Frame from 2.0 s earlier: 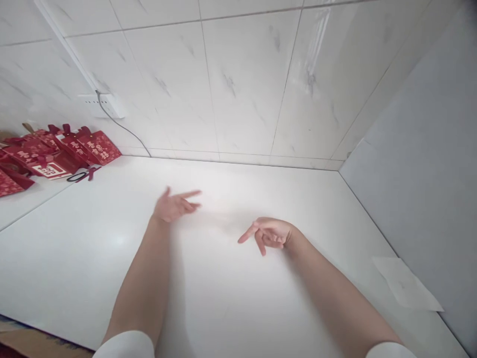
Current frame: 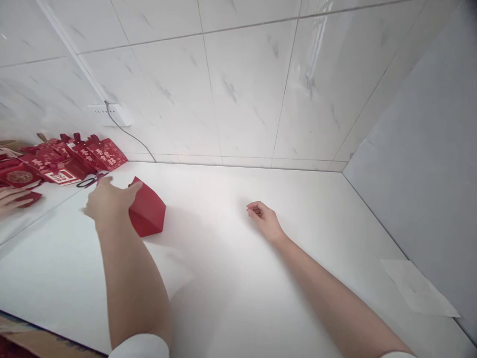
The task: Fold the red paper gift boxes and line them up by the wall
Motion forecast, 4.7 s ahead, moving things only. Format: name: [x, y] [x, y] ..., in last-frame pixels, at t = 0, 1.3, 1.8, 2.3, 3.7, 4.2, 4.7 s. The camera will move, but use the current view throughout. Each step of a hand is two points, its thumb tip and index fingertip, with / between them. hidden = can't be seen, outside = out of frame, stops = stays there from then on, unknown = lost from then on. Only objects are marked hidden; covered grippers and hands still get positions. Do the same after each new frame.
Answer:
plain red gift box with window and strap: hidden [249, 225] [252, 194] [258, 192] [264, 194] [268, 196] [362, 147]
small red box with round gold emblem and red cord: hidden hidden hidden [137, 233] [206, 218] [217, 207] [260, 205]
small red box with square white label: hidden hidden hidden hidden [162, 220] [195, 208] [227, 197]
right hand: [250, 210]/[248, 209] [261, 201]/[251, 198] [264, 196]/[264, 185] [270, 194]/[271, 189] [276, 195]/[278, 192] [285, 194]/[281, 194] [389, 168]/[375, 156]

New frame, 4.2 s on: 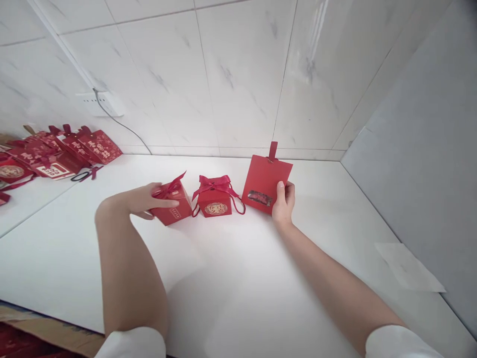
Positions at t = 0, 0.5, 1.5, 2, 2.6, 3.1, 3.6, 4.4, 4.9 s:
plain red gift box with window and strap: [266, 184] [358, 131] [399, 106] [377, 112] [365, 117] [267, 185] [264, 185] [252, 183] [249, 185]
small red box with round gold emblem and red cord: [215, 198] [258, 195] [222, 158] [227, 154] [227, 150] [238, 150] stops
small red box with square white label: [193, 199] [225, 187] [195, 155] [203, 151] [206, 148] [213, 147] stops
red hexagonal box with gold emblem and tan rope: hidden [102, 206] [102, 206] [102, 206] [102, 206] [109, 206] [161, 174] [193, 152] [193, 152]
dark red ribbon box with gold lettering: hidden hidden hidden [75, 221] [75, 221] [48, 235] [127, 176] [173, 150] [173, 150]
right hand: [283, 183]/[279, 184] [387, 151]/[373, 140] [457, 124]/[430, 100] [430, 124]/[405, 105] [409, 130]/[381, 117] [285, 180]/[281, 180] [281, 181]/[277, 180] [267, 180]/[262, 175] [265, 184]/[260, 178]

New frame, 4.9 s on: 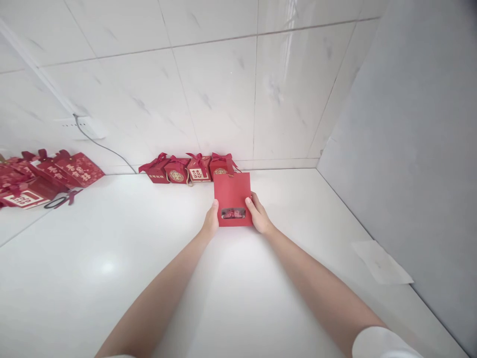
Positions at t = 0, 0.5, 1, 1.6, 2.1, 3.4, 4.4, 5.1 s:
right hand: [247, 198]/[243, 192] [250, 197]/[246, 189] [255, 193]/[250, 183] [251, 195]/[245, 192] stops

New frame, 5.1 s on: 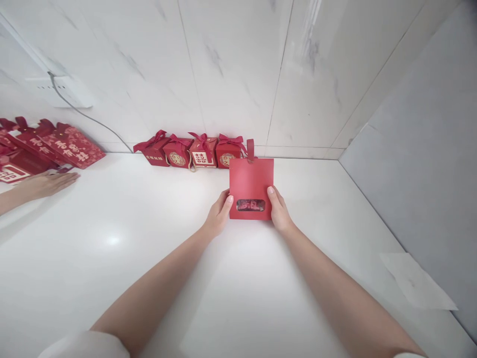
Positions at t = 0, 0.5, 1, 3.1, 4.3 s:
red tapered gift box with gold floral print: hidden hidden hidden [56, 207] [201, 177]
left hand: [232, 196]/[237, 189] [218, 188]/[210, 173] [152, 184]/[104, 182] [61, 207]/[82, 191] [210, 193]/[191, 182]

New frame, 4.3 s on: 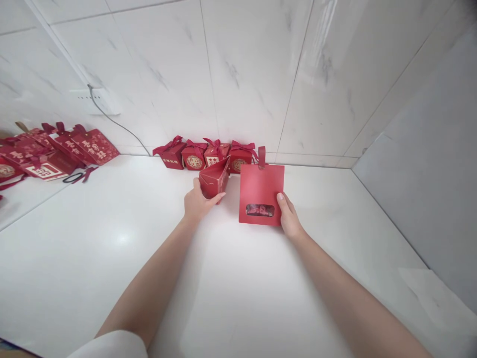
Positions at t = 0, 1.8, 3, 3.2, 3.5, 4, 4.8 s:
red tapered gift box with gold floral print: [214, 179] [218, 182] [203, 189] [203, 190] [202, 192] [201, 200] [146, 169]
left hand: [223, 194]/[205, 183] [207, 184]/[207, 172] [171, 175]/[179, 179] unknown

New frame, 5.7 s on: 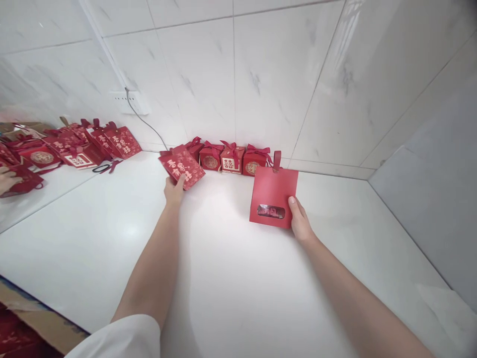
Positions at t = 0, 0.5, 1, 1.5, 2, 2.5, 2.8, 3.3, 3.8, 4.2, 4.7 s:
plain red gift box with window and strap: [273, 197] [272, 196] [273, 197] [272, 197] [264, 196] [261, 198] [258, 196] [268, 198] [270, 197] [260, 177] [268, 191]
red tapered gift box with gold floral print: [183, 167] [166, 173] [114, 183] hidden hidden hidden hidden hidden hidden hidden hidden
left hand: [184, 176]/[178, 176] [168, 181]/[171, 174] [130, 192]/[132, 181] [176, 169]/[193, 168] [250, 190]/[255, 182] [245, 184]/[253, 189] [248, 186]/[260, 189] [252, 192]/[267, 201] [257, 199]/[270, 201] [258, 197]/[245, 172] [255, 209]/[257, 195]
right hand: [291, 196]/[280, 193] [290, 196]/[279, 193] [290, 196]/[280, 192] [291, 196]/[280, 192] [279, 201]/[277, 187] [292, 198]/[289, 183] [268, 214]/[281, 184] [278, 206]/[287, 183] [280, 205]/[278, 189] [292, 196]/[290, 184] [285, 198]/[286, 200]

